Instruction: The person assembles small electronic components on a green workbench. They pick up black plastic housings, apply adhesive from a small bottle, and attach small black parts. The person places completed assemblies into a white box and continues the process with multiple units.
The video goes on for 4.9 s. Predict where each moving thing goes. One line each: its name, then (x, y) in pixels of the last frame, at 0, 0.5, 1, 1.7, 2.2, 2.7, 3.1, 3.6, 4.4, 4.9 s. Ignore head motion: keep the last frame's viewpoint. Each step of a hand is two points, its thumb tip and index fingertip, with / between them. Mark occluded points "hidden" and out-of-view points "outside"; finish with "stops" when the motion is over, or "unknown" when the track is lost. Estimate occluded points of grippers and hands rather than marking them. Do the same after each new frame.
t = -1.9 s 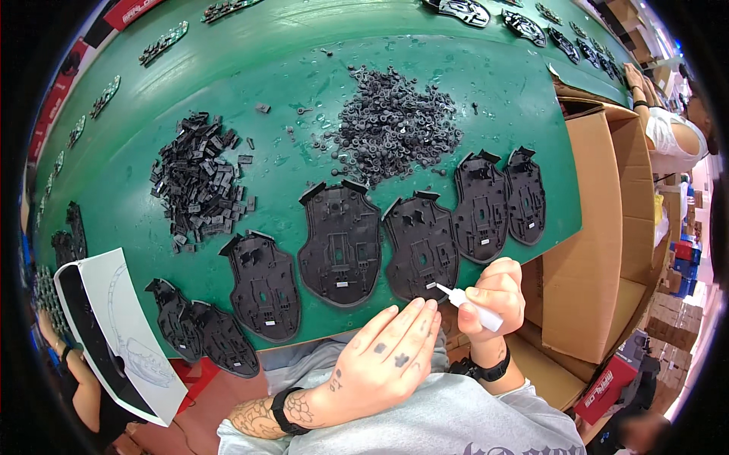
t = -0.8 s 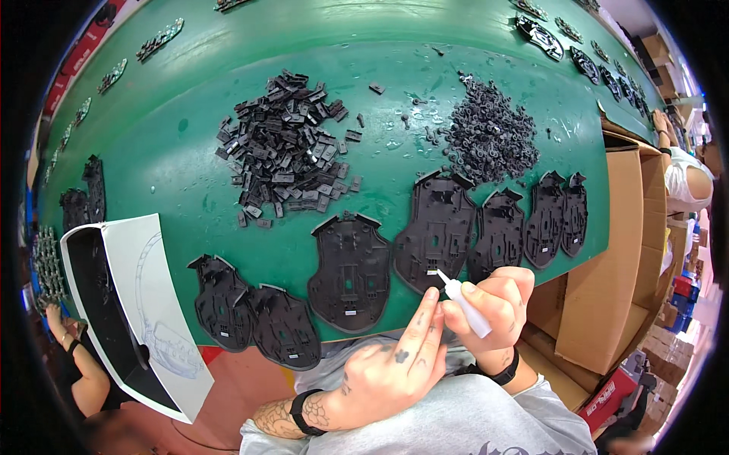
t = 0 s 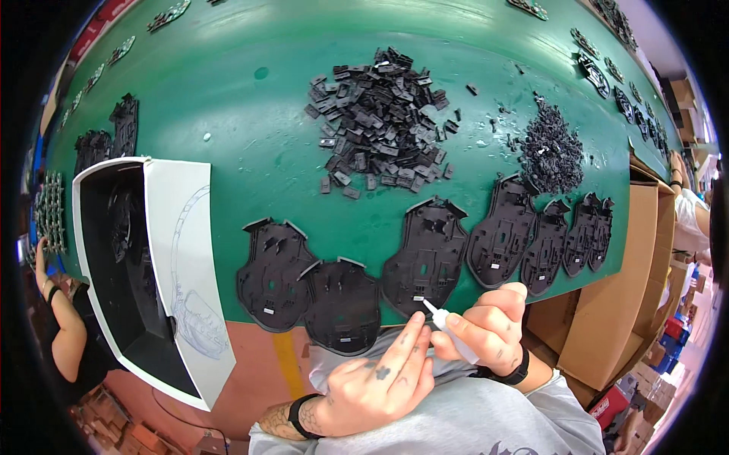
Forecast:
small white glue bottle: (454, 334) (457, 335) (388, 364) (371, 374) (306, 350) (305, 341) (310, 196) (240, 170) stops
black plastic mouse housing: (273, 274) (273, 274) (273, 274) (273, 274) (273, 283) (271, 282) (208, 293) (262, 334) (210, 397) (248, 436)
black plastic mouse housing: (342, 306) (342, 306) (347, 305) (359, 292) (350, 286) stops
left hand: (415, 361)/(413, 344) (422, 382)/(427, 361) (363, 347)/(378, 359) (379, 342)/(387, 346) (286, 321)/(329, 333) (296, 321)/(330, 335) (306, 324)/(283, 286) (292, 271)/(266, 228) (274, 282)/(237, 260) (295, 279)/(248, 236)
right hand: (426, 329)/(444, 323) (428, 332)/(450, 322) (374, 364)/(382, 360) (365, 376)/(369, 372) (301, 345)/(298, 336) (303, 339)/(293, 320) (336, 218)/(315, 166) (299, 148)/(282, 122) (318, 136)/(317, 123) (400, 251)/(392, 223)

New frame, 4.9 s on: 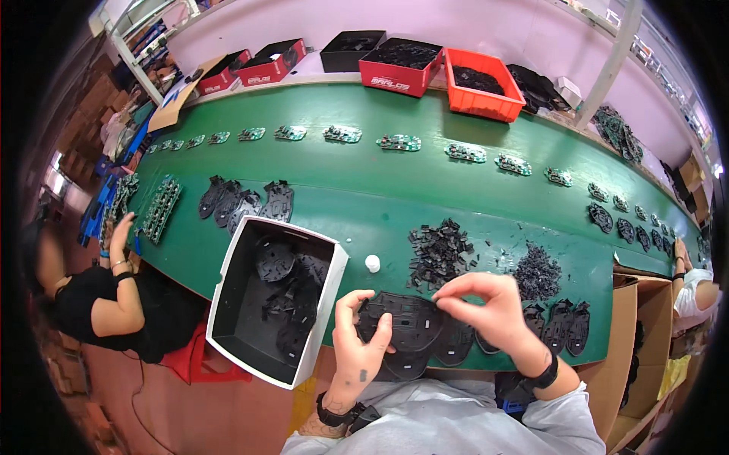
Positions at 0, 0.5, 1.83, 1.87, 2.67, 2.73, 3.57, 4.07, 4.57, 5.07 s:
black plastic mouse housing: (401, 322) (476, 308) (588, 201) stops
black plastic mouse housing: (408, 362) (408, 362) (398, 338) (398, 338) (457, 306) (460, 305) (534, 205) (556, 201) stops
black plastic mouse housing: (454, 341) (454, 341) (454, 341) (454, 341) (454, 341) (454, 341) (454, 341) (452, 332) (439, 329) (471, 304)
left hand: (390, 317)/(371, 292) (444, 314)/(427, 289) (386, 331)/(369, 310) (384, 330)/(368, 308) (446, 315)/(435, 280) (447, 315)/(436, 281) (453, 324)/(453, 297) (451, 322)/(450, 297) (433, 320)/(418, 292) (458, 316)/(444, 280)
right hand: (443, 306)/(442, 294) (462, 304)/(457, 291) (489, 242)/(491, 236) (490, 242)/(492, 236) (470, 296)/(472, 290) (469, 296)/(472, 289) (537, 197)/(534, 190) (508, 219)/(510, 210) (477, 268)/(476, 260) (485, 296)/(483, 289)

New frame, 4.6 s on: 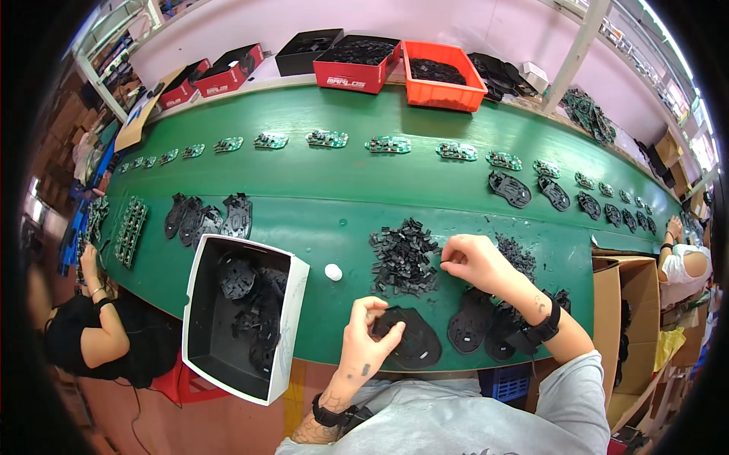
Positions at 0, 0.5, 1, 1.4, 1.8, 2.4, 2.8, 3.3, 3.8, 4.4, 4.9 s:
black plastic mouse housing: (408, 337) (437, 312) (469, 322) (472, 181) (471, 186) (496, 193) stops
black plastic mouse housing: (468, 322) (468, 322) (463, 323) (459, 323) (448, 334) (400, 332) (411, 317) (430, 263) (442, 260) (572, 300) (431, 178)
left hand: (404, 325)/(386, 298) (429, 320)/(412, 283) (458, 340)/(439, 294) (442, 356)/(448, 337) (440, 328)/(437, 302) (395, 324)/(383, 301) (406, 316)/(386, 291) (408, 315)/(373, 274) (404, 324)/(387, 283) (444, 344)/(456, 324) (463, 371)/(481, 349)
right hand: (446, 268)/(445, 260) (456, 297)/(453, 291) (473, 301)/(466, 291) (475, 171)/(474, 163) (468, 176)/(472, 168) (436, 274)/(438, 269) (432, 315)/(435, 309) (452, 252)/(441, 241) (466, 257)/(439, 239) (552, 256)/(548, 270) (438, 168)/(434, 156)

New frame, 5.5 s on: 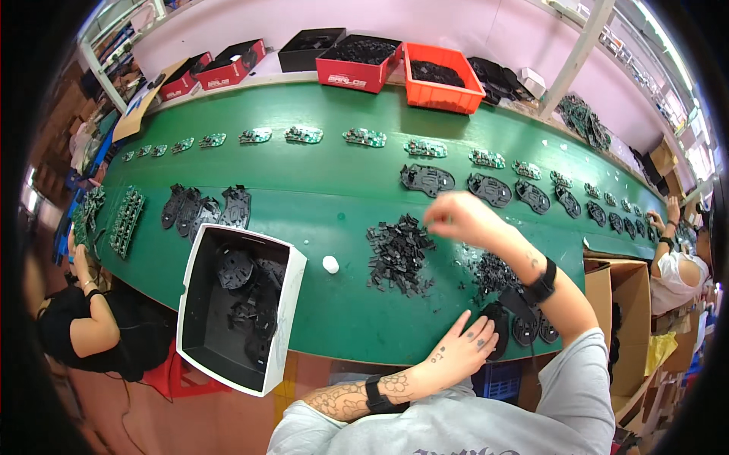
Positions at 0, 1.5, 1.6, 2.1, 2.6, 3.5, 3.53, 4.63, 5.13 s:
black plastic mouse housing: (494, 330) (403, 307) (394, 307) (346, 270) (269, 207) stops
black plastic mouse housing: (525, 326) (525, 326) (525, 326) (525, 326) (525, 326) (525, 326) (525, 326) (384, 342) (388, 320)
left hand: (479, 360)/(493, 336) (397, 295)/(377, 269) (393, 296)/(372, 270) (361, 312)/(313, 271) (368, 373)/(378, 358) (451, 363)/(470, 358) (455, 364)/(474, 358) (371, 336)/(378, 336) (379, 319)/(377, 299)
right hand: (438, 229)/(433, 221) (423, 302)/(418, 286) (417, 294)/(414, 271) (373, 253)/(369, 245) (278, 205)/(291, 212) (540, 311)/(541, 288) (543, 317)/(543, 295) (433, 289)/(434, 282) (425, 299)/(427, 293)

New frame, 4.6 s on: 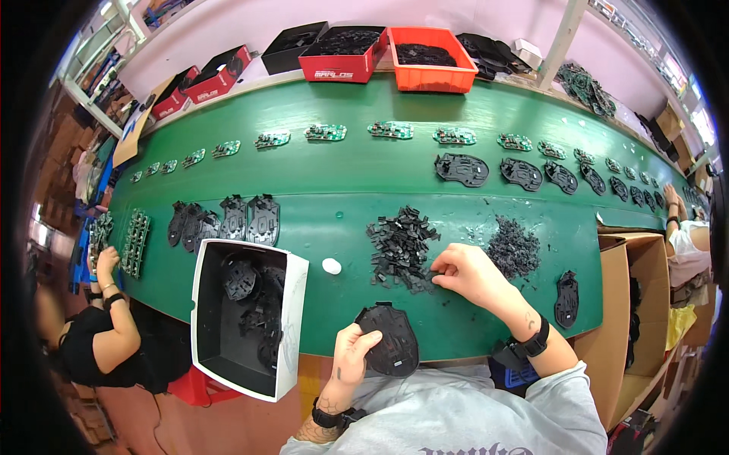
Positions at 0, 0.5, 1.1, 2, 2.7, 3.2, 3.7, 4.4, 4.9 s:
black plastic mouse housing: (388, 340) (389, 319) (364, 248) (299, 222) stops
black plastic mouse housing: (566, 299) (566, 299) (566, 299) (566, 299) (561, 301) (470, 335) (394, 342) (376, 329) (387, 323)
left hand: (377, 334)/(384, 333) (382, 317)/(380, 296) (360, 322)/(360, 289) (361, 353)/(376, 338) (432, 348)/(447, 337) (456, 342)/(456, 314) (389, 339)/(378, 311) (380, 329)/(366, 304) (391, 326)/(377, 298)
right hand: (437, 281)/(438, 273) (427, 294)/(428, 287) (381, 242)/(381, 242) (322, 215)/(344, 224) (570, 289)/(574, 273) (473, 310)/(475, 294) (427, 293)/(436, 284) (424, 296)/(425, 290) (411, 313)/(410, 297)

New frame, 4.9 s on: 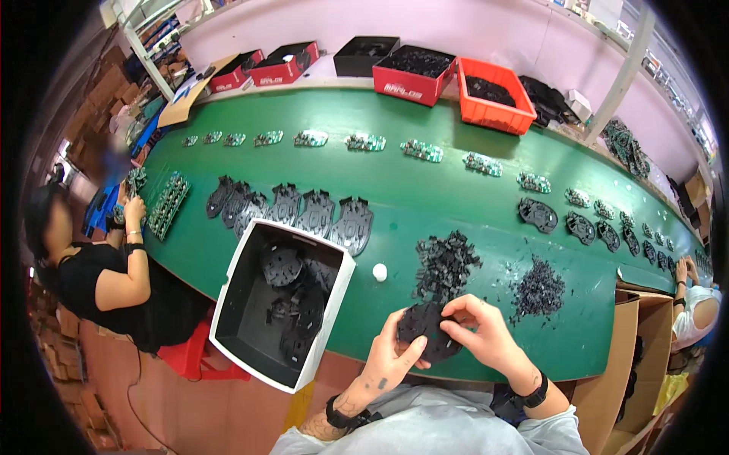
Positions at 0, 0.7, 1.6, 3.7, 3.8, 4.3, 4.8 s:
black plastic mouse housing: (352, 225) (352, 225) (311, 215) (322, 214) stops
black plastic mouse housing: (431, 331) (489, 194) (504, 200) stops
stack of black mouse housings: (281, 265) (281, 265) (281, 265) (298, 273) (297, 273) (265, 272) (453, 333)
left hand: (424, 337)/(413, 310) (336, 351)/(318, 320) (241, 226)/(239, 199) (283, 283)/(311, 250) (285, 284)/(312, 250) (282, 298)/(276, 252) (475, 363)/(456, 300)
right hand: (444, 328)/(446, 314) (496, 185)/(495, 178) (345, 247)/(315, 226) (403, 251)/(376, 220) (408, 254)/(383, 224) (450, 336)/(441, 274) (424, 397)/(431, 330)

